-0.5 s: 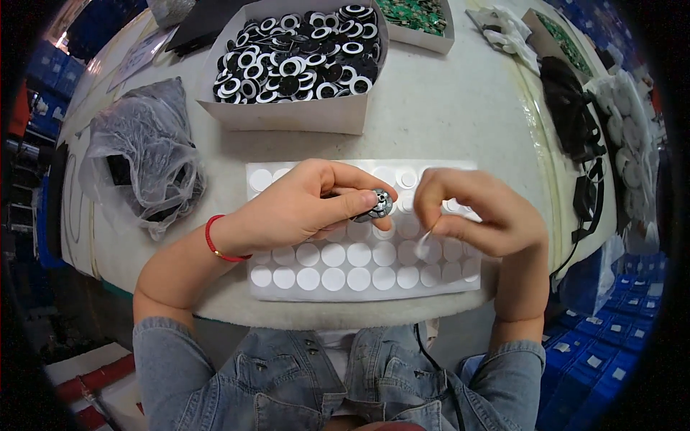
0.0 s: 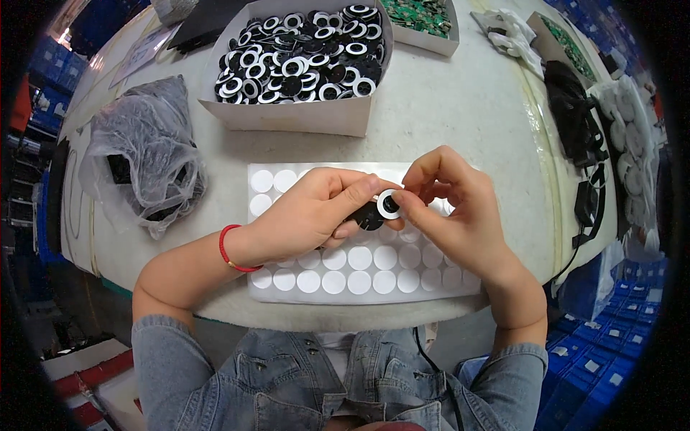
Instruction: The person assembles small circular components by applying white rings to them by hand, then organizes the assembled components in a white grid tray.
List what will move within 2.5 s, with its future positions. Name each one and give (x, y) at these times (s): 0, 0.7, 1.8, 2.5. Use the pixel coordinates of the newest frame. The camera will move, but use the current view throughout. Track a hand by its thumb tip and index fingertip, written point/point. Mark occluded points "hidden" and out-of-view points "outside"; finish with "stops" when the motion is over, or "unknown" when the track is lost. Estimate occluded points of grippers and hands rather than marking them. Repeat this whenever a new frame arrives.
bunch of black round components: (367, 217) (354, 215) (284, 188) (315, 210)
black round component: hidden hidden (332, 164) (370, 177)
white adhesive ring: hidden hidden (385, 206) (413, 218)
left hand: (380, 187)/(396, 197) (384, 204)/(393, 207) (317, 156)/(352, 138) (368, 158)/(385, 176)
right hand: (402, 193)/(414, 187) (396, 202)/(406, 191) (397, 205)/(394, 191) (418, 210)/(419, 201)

